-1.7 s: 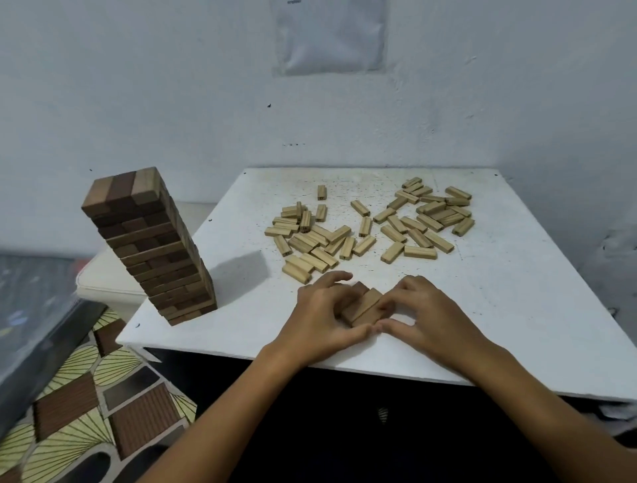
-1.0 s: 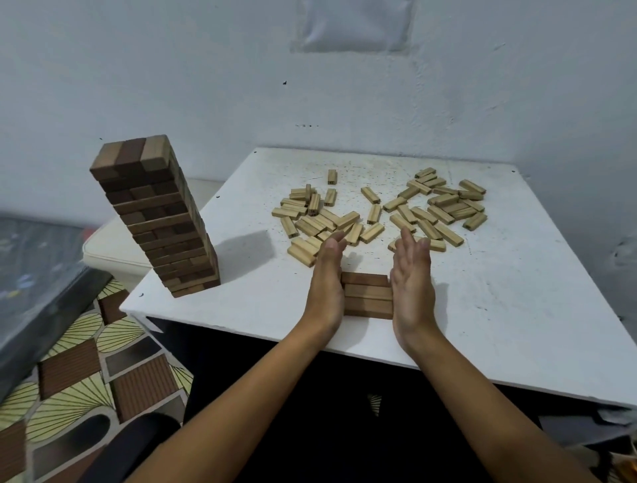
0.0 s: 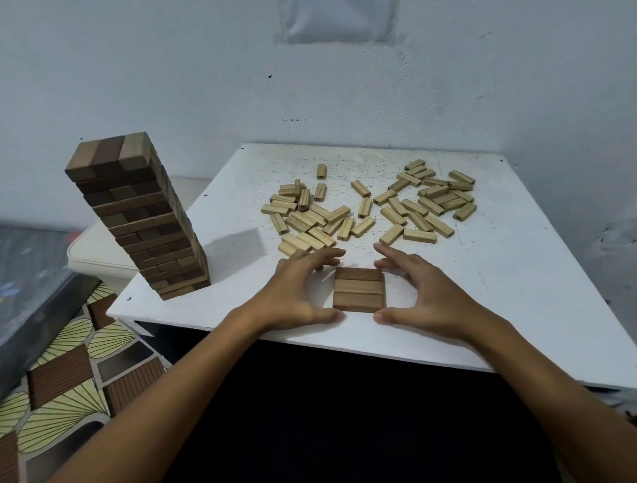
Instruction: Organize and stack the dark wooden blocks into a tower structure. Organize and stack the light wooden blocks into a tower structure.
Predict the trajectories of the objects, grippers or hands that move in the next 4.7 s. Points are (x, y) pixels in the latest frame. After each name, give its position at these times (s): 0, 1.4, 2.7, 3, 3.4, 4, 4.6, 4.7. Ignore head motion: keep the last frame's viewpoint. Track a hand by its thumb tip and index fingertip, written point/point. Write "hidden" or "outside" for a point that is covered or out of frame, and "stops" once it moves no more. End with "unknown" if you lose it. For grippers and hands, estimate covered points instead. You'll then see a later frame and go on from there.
row of three dark wooden blocks: (358, 288) (176, 91) (116, 141) (115, 142) (115, 142) (105, 143) stops
left hand: (345, 314)/(346, 249) (144, 104)/(134, 53) (74, 153)/(74, 114) (73, 154)/(73, 113) (75, 155)/(73, 116) (63, 97)/(78, 92) (301, 51)/(291, 21) (339, 87)/(329, 56)
right hand: (371, 317)/(372, 240) (190, 109)/(184, 28) (118, 152)/(113, 87) (116, 151)/(113, 86) (123, 155)/(110, 82) (113, 99)/(114, 75) (287, 82)/(292, 75) (323, 101)/(329, 89)

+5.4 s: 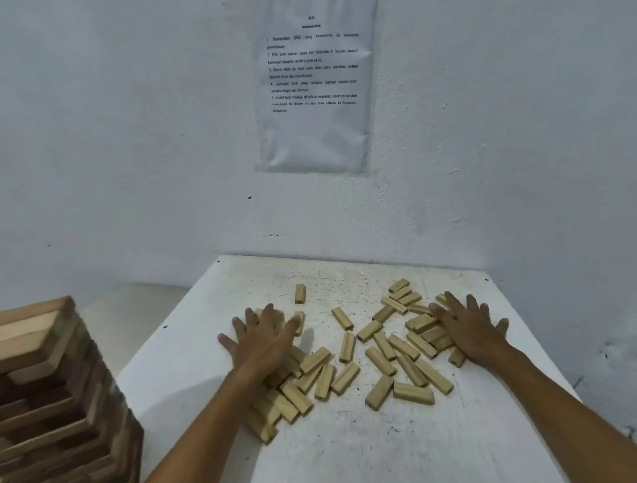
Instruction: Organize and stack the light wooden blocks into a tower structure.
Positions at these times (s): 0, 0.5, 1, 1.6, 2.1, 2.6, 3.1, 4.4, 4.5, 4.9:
pile of loose light wooden blocks: (358, 349) (353, 352) (344, 350) (348, 332) stops
left hand: (294, 315)/(272, 300) (346, 311)/(341, 297) (305, 378)/(279, 342) (334, 409)/(332, 367) (350, 442)/(352, 385) (365, 460)/(363, 439) outside/(374, 436) outside outside outside
right hand: (433, 304)/(446, 292) (361, 302)/(358, 286) (392, 373)/(405, 331) (352, 392)/(346, 346) (358, 440)/(351, 390) (399, 482)/(378, 429) outside/(357, 457) outside outside outside

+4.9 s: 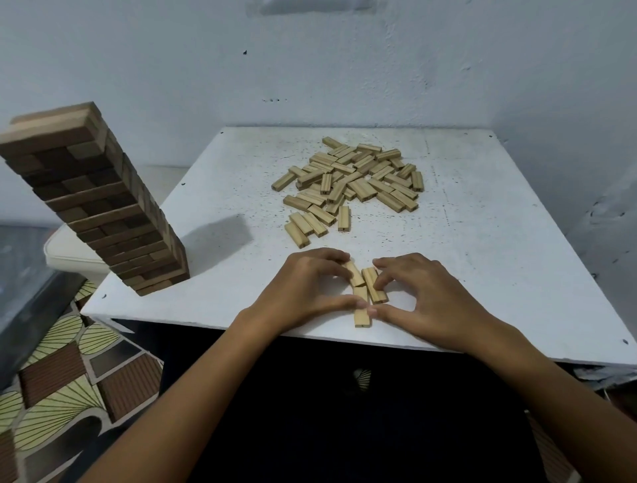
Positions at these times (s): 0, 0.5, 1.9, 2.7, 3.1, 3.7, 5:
row of three light wooden blocks: (363, 292) (358, 284) stops
row of three light wooden blocks: hidden hidden hidden (321, 215) (348, 227) (385, 240) (382, 230)
left hand: (364, 302)/(353, 280) (345, 291)/(342, 281) (361, 304)/(355, 261) (325, 239)/(320, 221) (337, 244)/(343, 245) (389, 250)/(383, 230) (363, 172)/(363, 177)
right hand: (363, 310)/(371, 292) (351, 302)/(353, 271) (362, 303)/(356, 263) (333, 230)/(321, 205) (371, 239)/(347, 217) (406, 249)/(395, 220) (415, 184)/(409, 176)

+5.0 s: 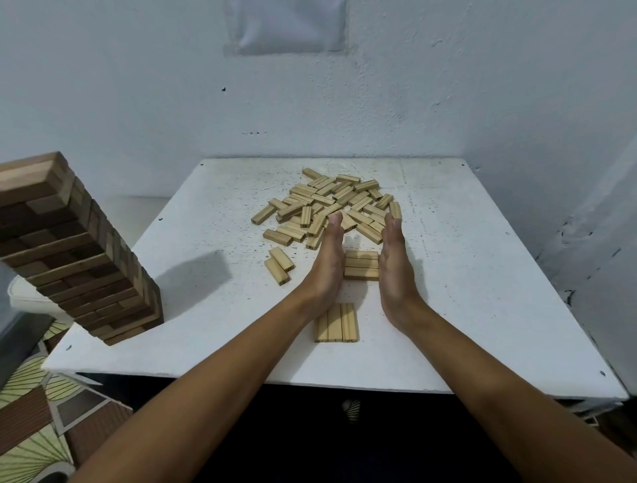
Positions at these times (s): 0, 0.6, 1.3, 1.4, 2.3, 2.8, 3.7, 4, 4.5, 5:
row of three light wooden blocks: (361, 265) (362, 264) (336, 296) (331, 309) (331, 323) (331, 322) (332, 322) (332, 323) (334, 320) (337, 319)
left hand: (339, 211)/(341, 212) (352, 282)/(353, 223) (327, 316)/(327, 260) (324, 331)/(324, 272) (324, 339)/(325, 287) (322, 340)/(325, 289) (329, 337)/(325, 290) (306, 278)/(318, 257) (297, 277)/(309, 252) (306, 279)/(297, 252)
right hand: (391, 221)/(386, 210) (368, 282)/(375, 218) (348, 315)/(344, 248) (345, 327)/(338, 260) (344, 339)/(338, 272) (344, 339)/(337, 272) (340, 337)/(336, 274) (366, 264)/(360, 245) (366, 274)/(366, 242) (338, 268)/(343, 239)

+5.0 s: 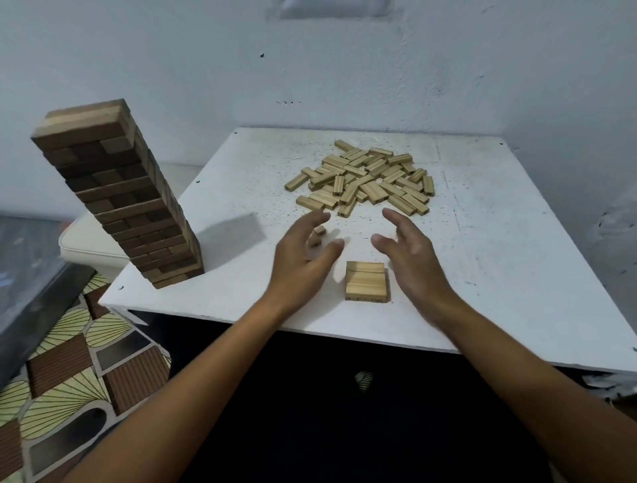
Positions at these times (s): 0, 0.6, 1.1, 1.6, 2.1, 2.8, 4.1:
row of three light wooden blocks: hidden (318, 234) (329, 240) (327, 240) (334, 236) (364, 267) (364, 272)
left hand: (342, 238)/(332, 214) (323, 241)/(320, 231) (327, 253)/(325, 232) (328, 253)/(322, 217) (337, 250)/(329, 209) (364, 287)/(360, 235) (366, 293)/(366, 245)
right hand: (373, 231)/(378, 204) (344, 211)/(344, 190) (337, 251)/(330, 225) (334, 251)/(327, 216) (341, 250)/(335, 218) (375, 285)/(366, 247) (375, 292)/(368, 257)

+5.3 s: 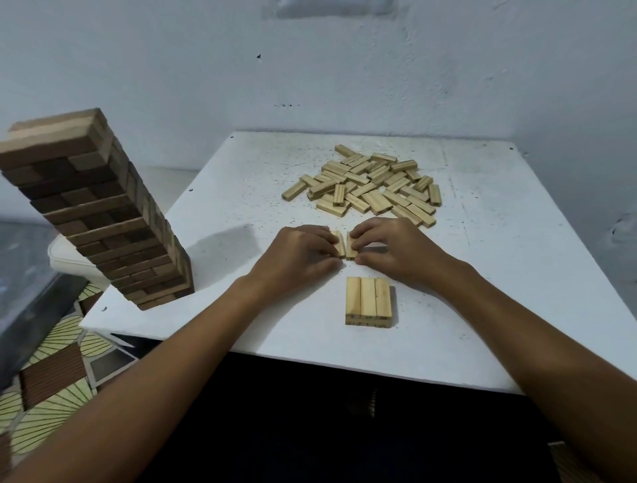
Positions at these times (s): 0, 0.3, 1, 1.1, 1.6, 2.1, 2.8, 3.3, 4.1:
row of three light wooden blocks: (343, 245) (342, 244) (349, 240) (349, 240) (351, 240) (350, 240) (357, 237) (369, 285) (368, 291)
left hand: (340, 261)/(339, 257) (337, 254)/(344, 233) (325, 203)/(331, 188) (322, 195)/(324, 184) (333, 193)/(325, 182) (342, 258)/(337, 206) (347, 253)/(343, 208) (351, 306)/(347, 255) (352, 311)/(355, 260)
right hand: (354, 256)/(349, 248) (360, 249)/(348, 248) (377, 191)/(362, 193) (386, 185)/(370, 180) (358, 194)/(368, 178) (361, 258)/(354, 194) (368, 255)/(365, 192) (381, 309)/(377, 241) (381, 313)/(376, 245)

